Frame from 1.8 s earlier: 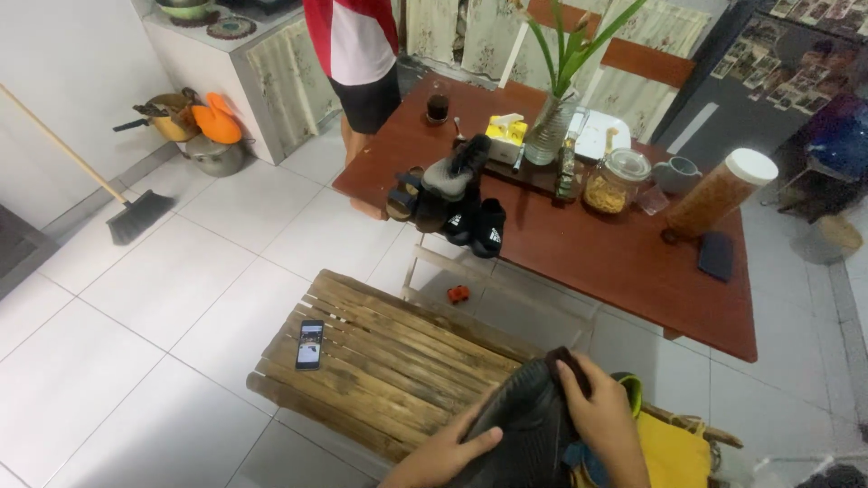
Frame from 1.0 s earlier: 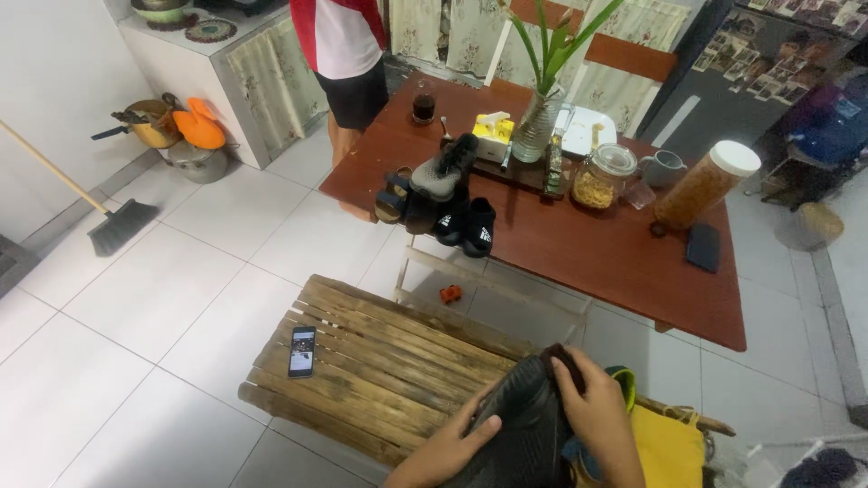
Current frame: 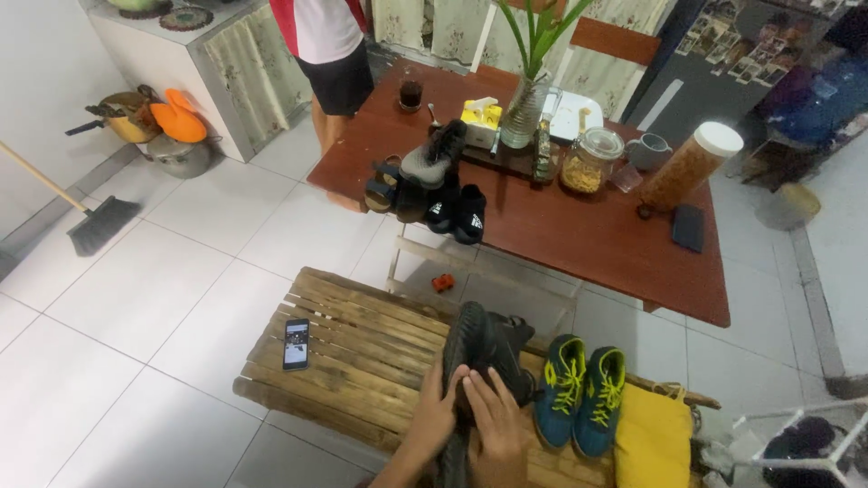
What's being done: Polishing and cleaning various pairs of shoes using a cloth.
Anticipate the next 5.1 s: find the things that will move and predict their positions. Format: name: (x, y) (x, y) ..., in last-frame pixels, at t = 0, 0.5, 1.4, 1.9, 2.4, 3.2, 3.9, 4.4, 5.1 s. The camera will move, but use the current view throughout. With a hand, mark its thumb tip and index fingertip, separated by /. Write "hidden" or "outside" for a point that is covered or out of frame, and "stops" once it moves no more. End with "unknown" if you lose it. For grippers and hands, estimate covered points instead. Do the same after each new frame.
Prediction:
gray and black sneaker: (475, 380) (449, 366) (438, 406) (414, 389) (408, 396) (458, 393) (479, 376) (476, 377) (472, 370)
dark brown cloth: hidden hidden hidden (441, 397) (467, 462) (518, 407) (491, 393) (496, 407) (583, 400)
left hand: (464, 371)/(447, 348) (427, 347)/(425, 331) (407, 360)/(418, 349) (362, 358)/(411, 358) (374, 361)/(419, 368) (435, 351)/(462, 364) (474, 369)/(465, 365) (488, 420)/(457, 381) (492, 417)/(453, 380)
right hand: (492, 410)/(472, 375) (463, 426)/(441, 382) (451, 365)/(427, 342) (475, 419)/(437, 388) (488, 471)/(457, 445) (529, 417)/(512, 396) (480, 402)/(493, 391) (491, 416)/(495, 417) (561, 415)/(563, 425)

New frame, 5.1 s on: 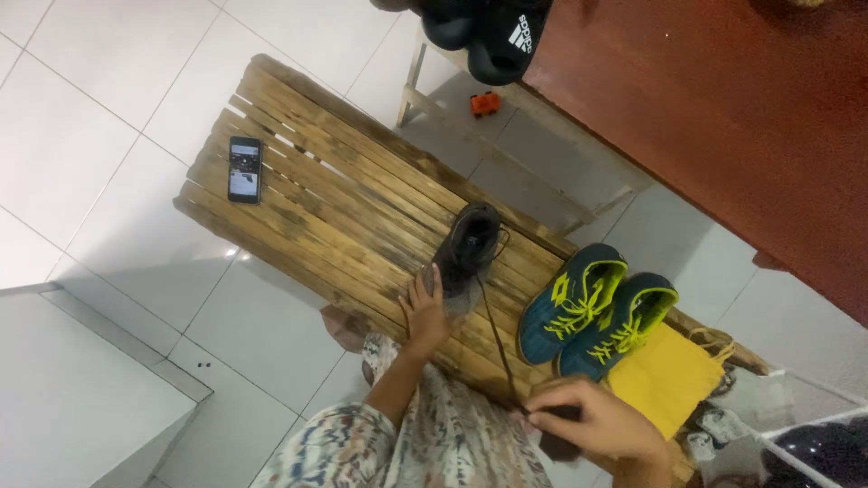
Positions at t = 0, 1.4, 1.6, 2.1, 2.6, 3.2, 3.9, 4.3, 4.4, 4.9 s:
gray and black sneaker: (464, 258) (453, 279) (458, 276) (463, 275) (461, 270) (454, 272) (446, 275) (447, 276) stops
dark brown cloth: (559, 431) (474, 297) (499, 331) (509, 339) (457, 365) stops
left hand: (470, 315)/(435, 264) (394, 229)/(346, 210) (434, 277)/(429, 268) (451, 274)/(454, 259) (443, 274)/(455, 264) (443, 269)/(448, 259) (440, 266)/(438, 256) (440, 268)/(433, 259) (443, 267)/(438, 255) (455, 267)/(468, 261)
right hand: (524, 415)/(524, 419) (466, 288)/(469, 283) (479, 321)/(490, 317) (499, 323)/(511, 315) (464, 287)/(459, 270) (453, 282)/(454, 270) (428, 303)/(439, 310) (445, 318)/(447, 319) (441, 314)/(455, 313) (417, 340)/(413, 339)

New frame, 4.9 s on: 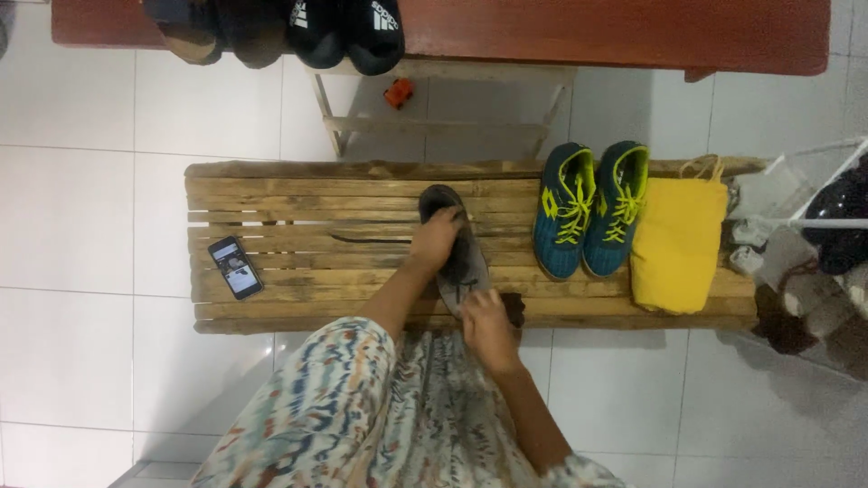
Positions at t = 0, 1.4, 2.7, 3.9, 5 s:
gray and black sneaker: (457, 251) (441, 243) (448, 251) (423, 242) (414, 238)
left hand: (454, 235)/(462, 224) (435, 255)/(443, 243) (434, 248)/(430, 251) (404, 229)/(406, 238) (374, 229)/(373, 219)
right hand: (461, 313)/(457, 315) (458, 254)/(447, 236) (448, 257)/(454, 256) (404, 302)/(405, 309) (436, 257)/(439, 248)

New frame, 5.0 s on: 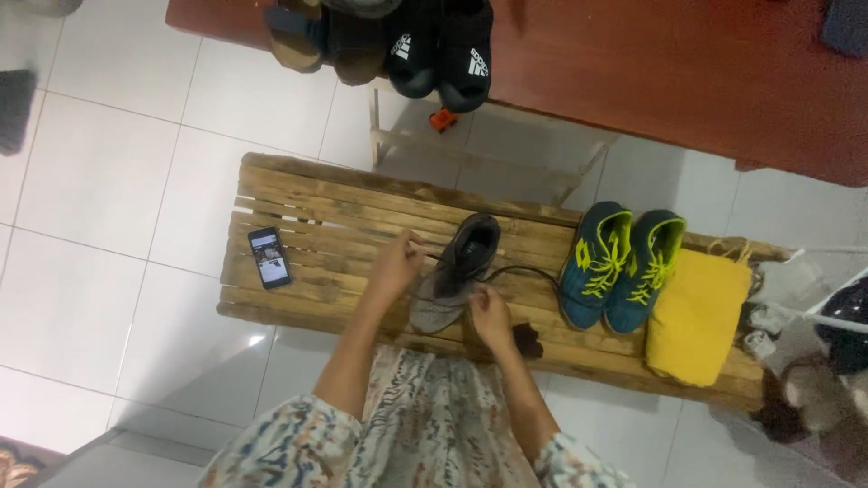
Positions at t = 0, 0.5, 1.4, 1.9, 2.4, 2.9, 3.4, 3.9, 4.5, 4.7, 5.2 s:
left hand: (424, 258)/(424, 248) (459, 282)/(465, 275) (459, 287)/(456, 289) (459, 299)/(455, 306) (446, 324)/(445, 342) (401, 310)/(392, 332) (453, 278)/(441, 271) (446, 271)/(443, 267) (444, 268)/(441, 266) (443, 267)/(438, 266) (454, 279)/(451, 275)
right hand: (471, 294)/(474, 286) (465, 279)/(468, 287) (477, 283)/(477, 284) (476, 283)/(470, 286) (477, 284)/(470, 288) (473, 284)/(469, 288) (471, 284)/(467, 284) (457, 286)/(459, 269) (477, 317)/(477, 319) (487, 324)/(487, 325) (611, 288)/(580, 288)

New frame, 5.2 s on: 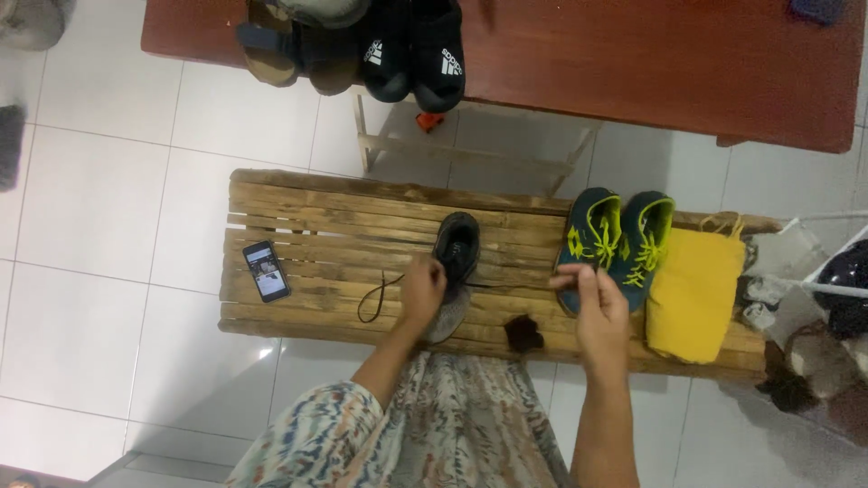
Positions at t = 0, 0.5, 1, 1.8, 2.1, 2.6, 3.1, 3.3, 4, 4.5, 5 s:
left hand: (441, 273)/(438, 270) (457, 287)/(453, 285) (455, 290)/(454, 290) (451, 322)/(447, 321) (460, 314)/(465, 313) (452, 338)/(458, 342) (452, 357)/(450, 365) (454, 386)/(457, 395) (437, 416)/(417, 431) (438, 298)/(423, 288) (437, 281)/(436, 277)
right hand: (588, 268)/(558, 270) (495, 287)/(500, 283) (469, 276)/(475, 273) (484, 278)/(482, 277) (482, 276)/(484, 272) (478, 281)/(483, 275) (486, 278)/(485, 279) (487, 278)/(484, 280) (486, 275)/(487, 281) (461, 295)/(456, 288) (468, 289)/(469, 297)

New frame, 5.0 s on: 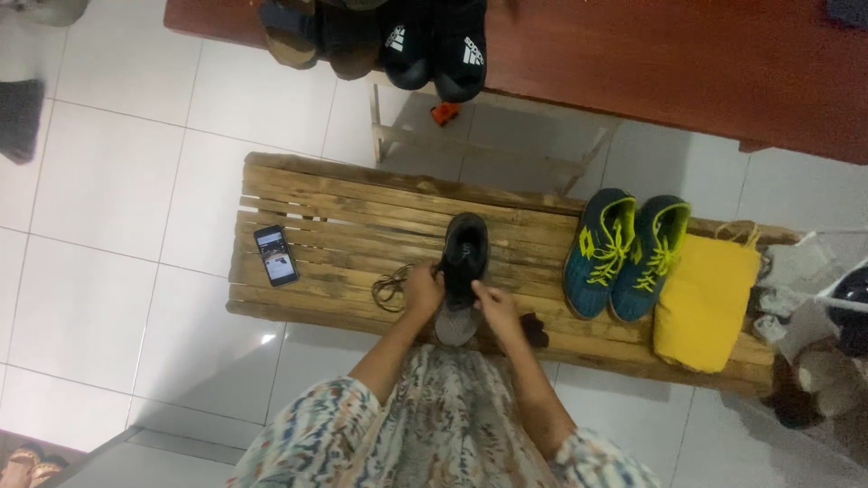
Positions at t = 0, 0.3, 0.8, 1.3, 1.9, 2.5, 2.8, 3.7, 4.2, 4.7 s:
dark brown cloth: (533, 329) (533, 329) (533, 329) (533, 329) (533, 329) (533, 329) (533, 329) (533, 329) (518, 326) (547, 342)
left hand: (440, 271)/(440, 268) (447, 269)/(444, 265) (459, 261)/(455, 258) (460, 250)/(455, 248) (456, 255)/(451, 252) (444, 273)/(437, 280) (399, 255)/(399, 260) (449, 268)/(444, 265) (468, 283)/(464, 271) (472, 284)/(454, 267)
right hand: (470, 281)/(471, 289) (479, 293)/(482, 318) (489, 311)/(483, 325) (507, 331)/(497, 334) (508, 320)/(499, 322) (521, 301)/(512, 301) (518, 312)/(512, 313) (617, 315)/(613, 310) (507, 318)/(522, 316) (535, 350)/(544, 334)

